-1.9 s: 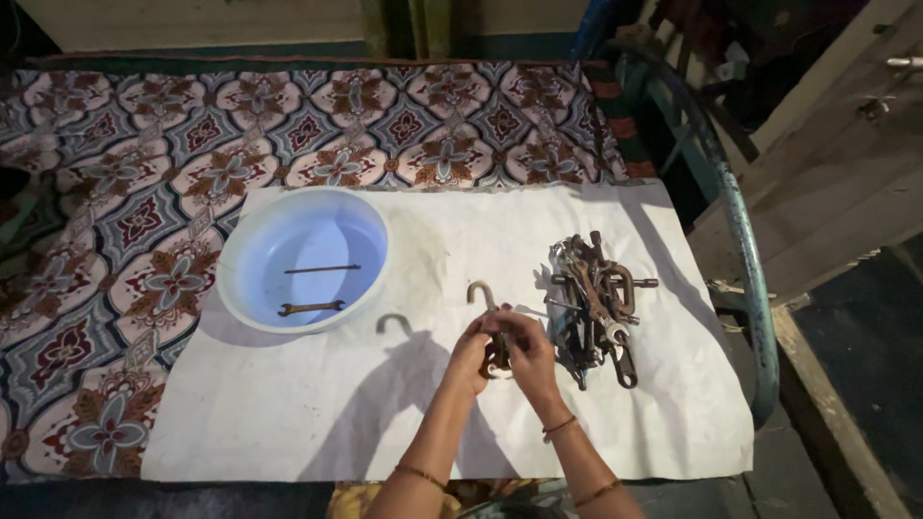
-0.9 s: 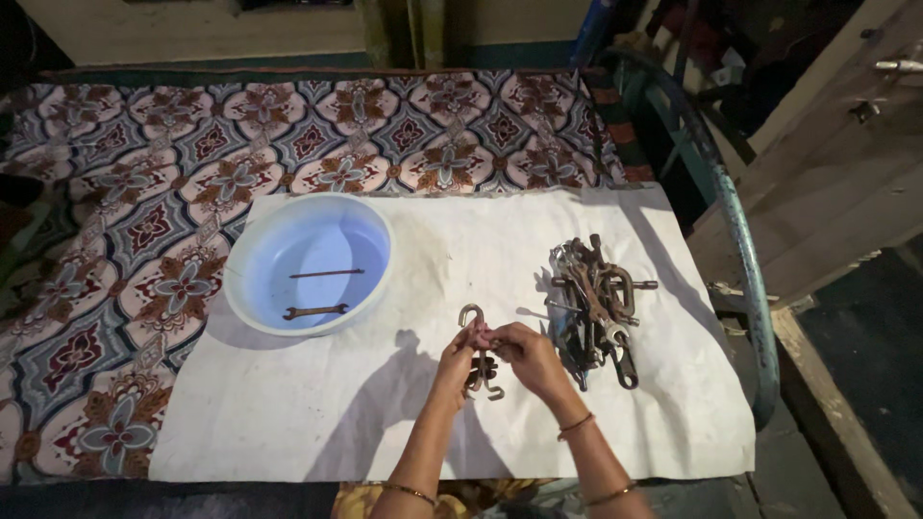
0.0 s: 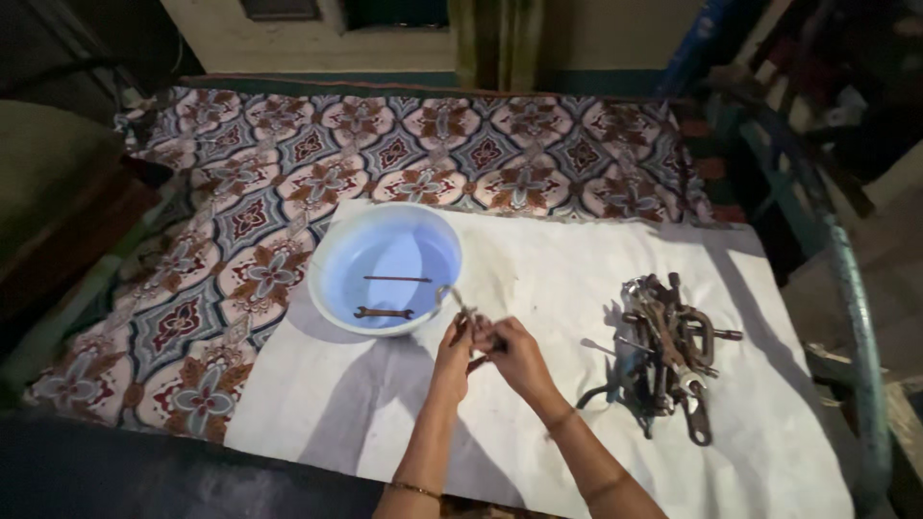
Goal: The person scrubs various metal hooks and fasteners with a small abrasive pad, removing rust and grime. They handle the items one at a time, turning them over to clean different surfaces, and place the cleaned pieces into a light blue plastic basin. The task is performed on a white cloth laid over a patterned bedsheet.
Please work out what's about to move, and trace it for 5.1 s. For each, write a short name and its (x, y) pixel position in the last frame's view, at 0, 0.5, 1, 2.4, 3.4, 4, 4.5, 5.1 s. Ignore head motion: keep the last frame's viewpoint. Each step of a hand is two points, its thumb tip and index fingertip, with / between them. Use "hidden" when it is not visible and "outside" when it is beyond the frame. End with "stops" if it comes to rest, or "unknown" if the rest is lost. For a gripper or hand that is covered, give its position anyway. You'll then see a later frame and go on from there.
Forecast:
curved metal hook: (461, 307) (415, 298) (390, 292) stops
reddish abrasive pad: (485, 336) (464, 306) hidden (603, 406) (682, 322) (579, 378) (572, 389) (573, 367)
small rusty open-end wrench: hidden hidden hidden (563, 384) (568, 407) stops
left hand: (468, 326)/(471, 319) (448, 292)/(441, 282) (568, 351)/(570, 335) (575, 390)/(578, 383) (572, 371)/(575, 363) (560, 363)/(571, 350) (545, 361)/(556, 352) (544, 358)/(553, 348)
right hand: (482, 347)/(481, 336) (466, 312)/(462, 304) (657, 329)/(661, 323) (619, 395)/(620, 386) (686, 328)/(690, 318) (581, 388)/(584, 377) (573, 389)/(574, 380) (570, 365)/(571, 354)

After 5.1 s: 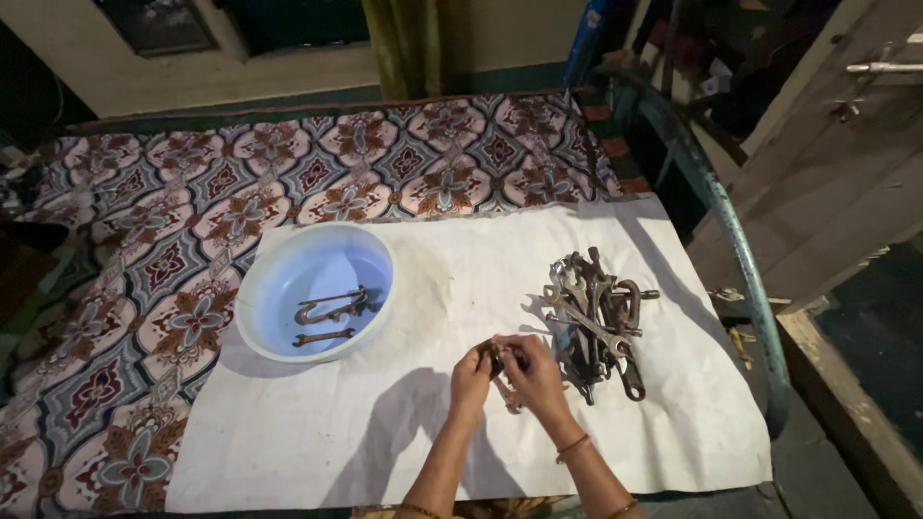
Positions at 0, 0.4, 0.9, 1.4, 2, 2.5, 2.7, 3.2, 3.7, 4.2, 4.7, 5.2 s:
reddish abrasive pad: (508, 355) (503, 358) (511, 359) (504, 357) (511, 362) (522, 372) (507, 401) (511, 375) (503, 351) (506, 350) stops
right hand: (504, 353)/(505, 343) (503, 355)/(501, 345) (507, 355)/(508, 349) (500, 361)/(499, 351) (517, 361)/(518, 349) (533, 358)/(533, 354) (501, 379)/(503, 377) (519, 358)/(514, 359) (506, 368)/(505, 349) (504, 365)/(508, 357) stops

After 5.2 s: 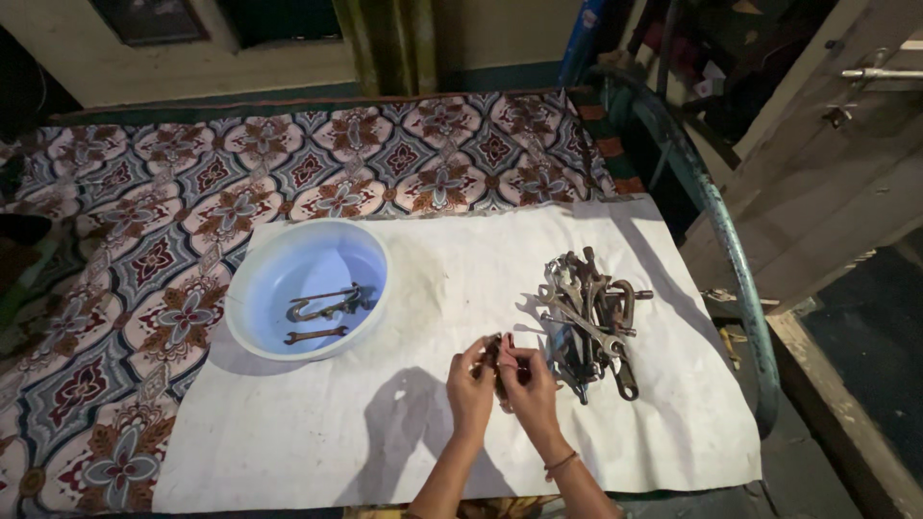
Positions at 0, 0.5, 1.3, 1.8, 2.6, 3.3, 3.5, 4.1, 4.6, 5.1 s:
reddish abrasive pad: (506, 355) (510, 347) (497, 352) (521, 354) (516, 384) (506, 382) (520, 355) (487, 357) (493, 351) (497, 359)
small rusty metal hinge: (490, 353) (502, 359) (486, 361) (479, 356) (467, 363) (469, 367) (480, 370) (480, 379) (480, 371) (474, 362)
left hand: (489, 361)/(482, 339) (501, 362)/(497, 352) (483, 355)/(487, 344) (472, 352)/(479, 340) (461, 359)/(467, 346) (465, 363)/(468, 351) (477, 366)/(480, 353) (479, 364)/(480, 353) (480, 363)/(483, 357) (468, 354)/(471, 342)
right hand: (503, 364)/(507, 358) (516, 365)/(511, 346) (504, 370)/(501, 354) (540, 348)/(527, 334) (513, 419)/(512, 405) (526, 390)/(518, 374) (523, 358)/(525, 359) (502, 386)/(494, 372) (498, 384)/(491, 371) (517, 395)/(500, 377)

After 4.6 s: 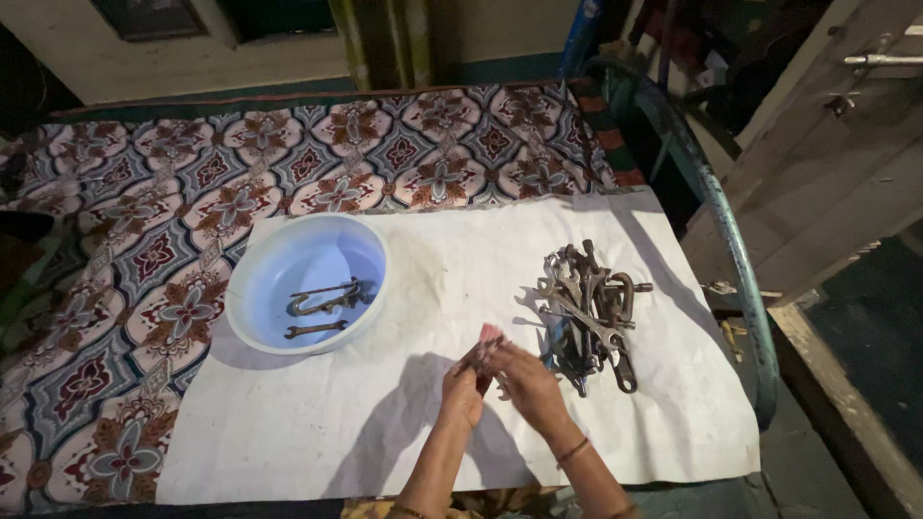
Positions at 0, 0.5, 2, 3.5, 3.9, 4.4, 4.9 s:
reddish abrasive pad: (490, 342) (494, 350) (513, 357) (510, 356) stops
small rusty metal hinge: (479, 362) (473, 353) (499, 352) stops
left hand: (478, 355)/(481, 349) (466, 345)/(470, 334) (501, 357)/(497, 334) (510, 364)/(501, 336) (507, 364)/(504, 339) (493, 351)/(502, 339) (488, 349)/(495, 351)
right hand: (495, 374)/(488, 362) (514, 386)/(498, 368) (511, 355)/(513, 345) (519, 363)/(518, 359) (514, 366)/(517, 350) (516, 360)/(513, 350) (512, 369)/(508, 353)

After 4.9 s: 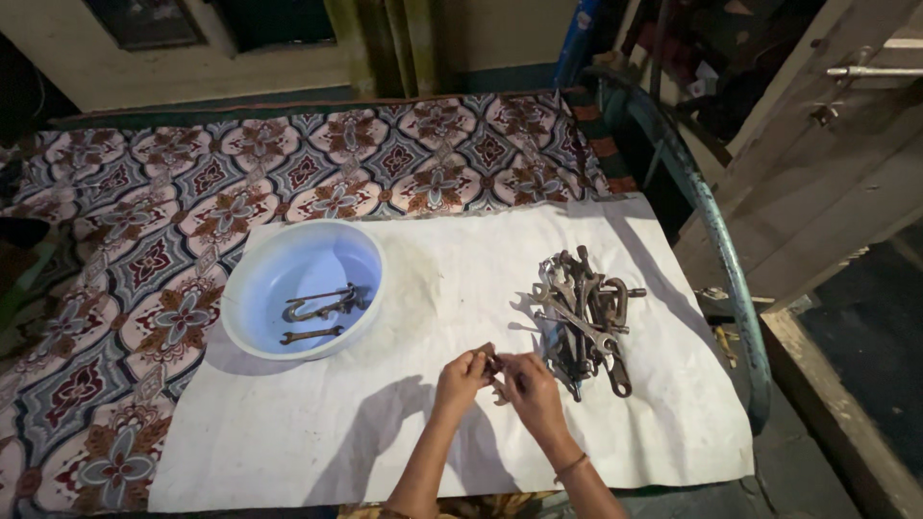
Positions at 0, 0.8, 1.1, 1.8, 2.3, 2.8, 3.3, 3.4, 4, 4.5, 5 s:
reddish abrasive pad: (503, 366) (498, 364) (499, 361) (502, 355) (482, 370) (493, 353) (498, 348) (498, 341) (487, 375) (481, 379) (504, 376)
left hand: (484, 354)/(491, 356) (483, 356)/(482, 339) (470, 351)/(479, 339) (486, 354)/(494, 349) (478, 360)/(482, 351) (482, 366)/(487, 356) (481, 364)/(484, 358) (485, 368)/(489, 360) (479, 366)/(482, 354) (472, 353)/(478, 347) (481, 354)/(486, 340)
right hand: (507, 373)/(504, 357) (504, 374)/(503, 360) (511, 372)/(502, 358) (504, 352)/(506, 346) (484, 380)/(477, 371) (500, 352)/(496, 346) (504, 356)/(497, 347) (505, 355)/(499, 339) (495, 375)/(485, 369) (493, 386)/(481, 376) (503, 362)/(501, 348)

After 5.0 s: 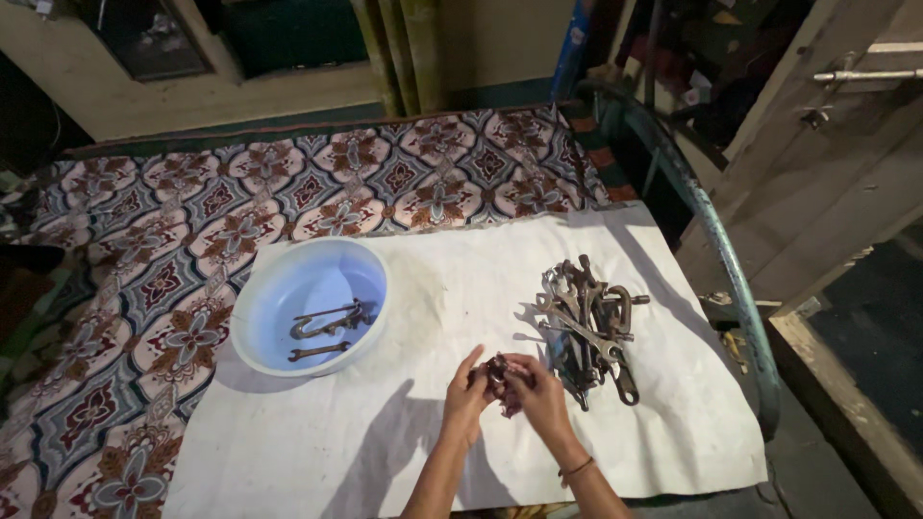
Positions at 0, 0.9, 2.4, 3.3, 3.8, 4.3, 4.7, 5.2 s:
reddish abrasive pad: (508, 388) (508, 364) (502, 367) (490, 363) (488, 379) (489, 376) (504, 386) (504, 392)
small rusty metal hinge: (489, 373) (492, 363) (495, 355) (481, 368) (486, 365) (489, 365) (487, 373) (493, 379)

